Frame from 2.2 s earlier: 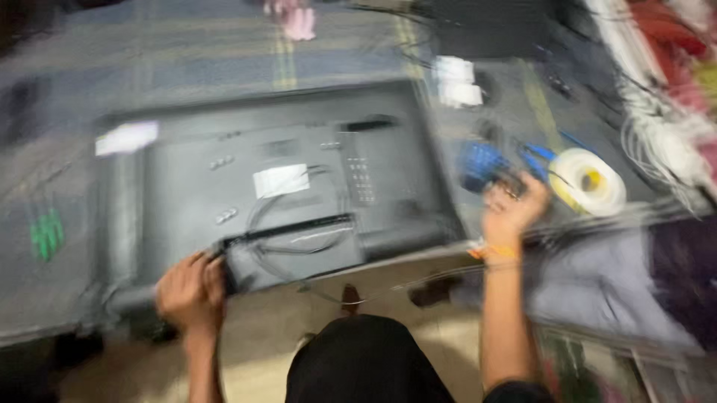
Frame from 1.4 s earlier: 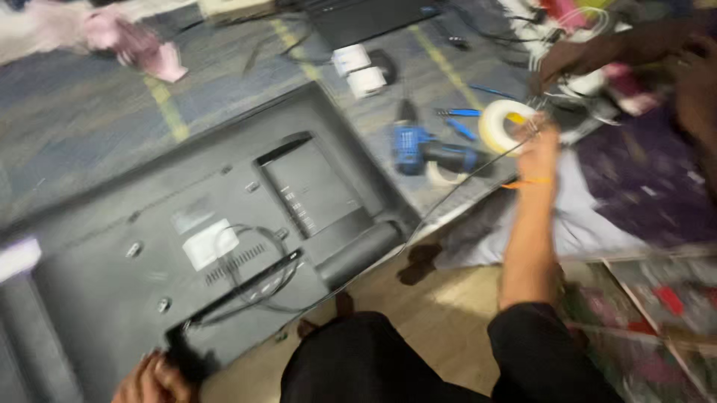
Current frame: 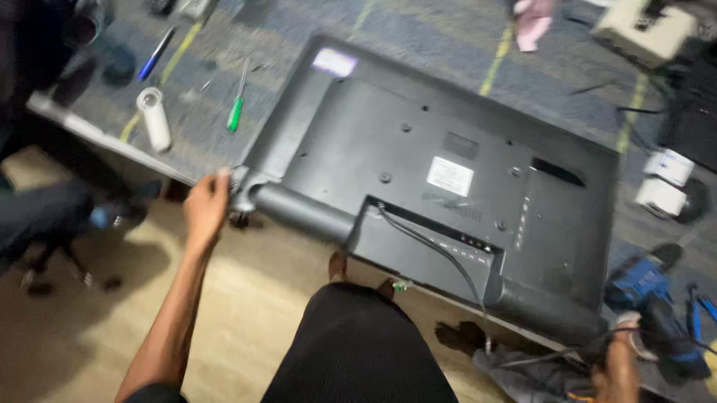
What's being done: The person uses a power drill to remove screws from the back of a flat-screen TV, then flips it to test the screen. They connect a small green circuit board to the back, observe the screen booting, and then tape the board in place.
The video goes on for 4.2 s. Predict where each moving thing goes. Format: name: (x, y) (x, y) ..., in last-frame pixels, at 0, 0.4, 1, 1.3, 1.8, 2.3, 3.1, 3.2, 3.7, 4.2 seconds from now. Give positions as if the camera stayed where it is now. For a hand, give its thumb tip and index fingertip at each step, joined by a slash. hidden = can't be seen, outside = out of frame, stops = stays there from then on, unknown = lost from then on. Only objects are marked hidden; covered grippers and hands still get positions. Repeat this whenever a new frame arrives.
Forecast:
black flat-screen TV: (443, 190) (481, 126) outside outside outside outside outside outside outside outside
left hand: (223, 171)/(220, 179) (163, 31)/(184, 81) outside outside outside outside outside outside outside outside

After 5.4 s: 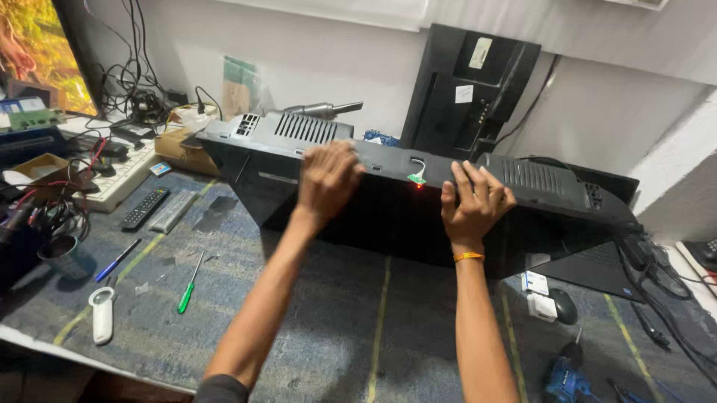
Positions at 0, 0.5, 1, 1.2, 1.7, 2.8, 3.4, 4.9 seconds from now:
left hand: (355, 158)/(347, 147) (228, 107)/(225, 115) (225, 106)/(223, 114) (221, 103)/(220, 113) (212, 98)/(216, 113) (213, 91)/(210, 110) (213, 86)/(211, 107) (148, 94)/(144, 82)

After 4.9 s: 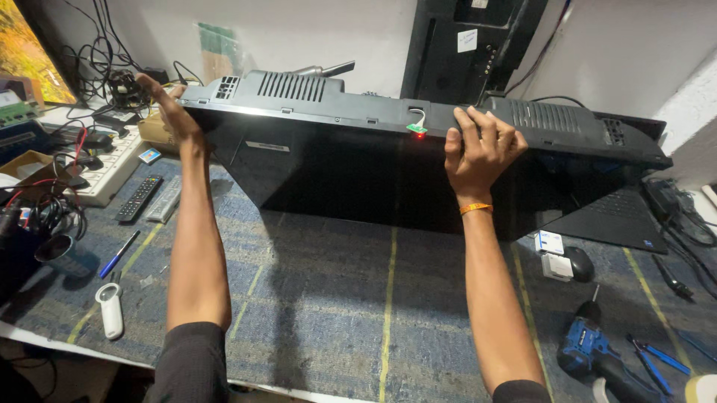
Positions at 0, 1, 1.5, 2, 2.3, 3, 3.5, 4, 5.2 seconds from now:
left hand: (133, 74)/(126, 64) (201, 51)/(211, 71) (239, 62)/(210, 85) (239, 65)/(213, 87) (238, 64)/(216, 80) (240, 65)/(216, 88) (239, 66)/(214, 77) (237, 66)/(214, 80) (237, 66)/(217, 82)
right hand: (452, 127)/(458, 112) (442, 133)/(458, 112) (425, 144)/(459, 115) (426, 145)/(460, 117) (427, 145)/(462, 116) (428, 145)/(462, 115) (432, 147)/(465, 115) stops

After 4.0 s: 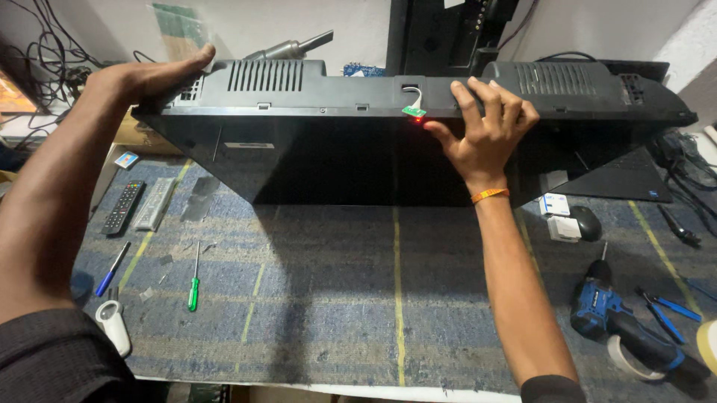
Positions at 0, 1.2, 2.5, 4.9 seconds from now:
black flat-screen TV: (409, 137) (411, 134) (398, 175) (374, 262)
left hand: (207, 59)/(185, 75) (207, 59)/(190, 77) (129, 115)/(150, 129) (227, 382)/(231, 367)
right hand: (426, 127)/(457, 88) (428, 128)/(459, 88) (491, 183)/(550, 185) (496, 389)/(515, 365)

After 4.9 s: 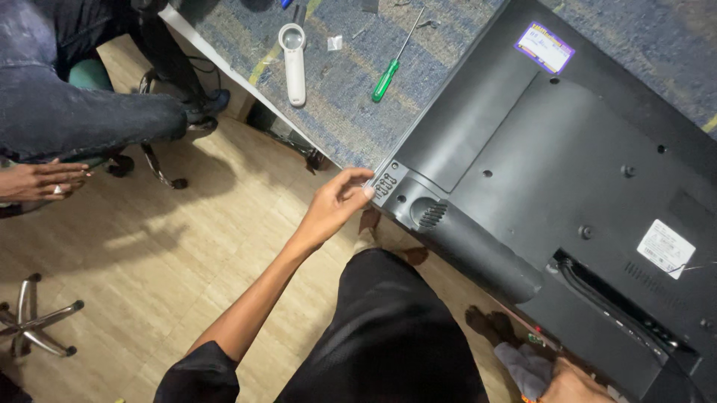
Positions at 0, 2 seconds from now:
black flat-screen TV: (594, 196) outside
left hand: (368, 190)/(371, 175) outside
right hand: (585, 368)/(620, 369) outside

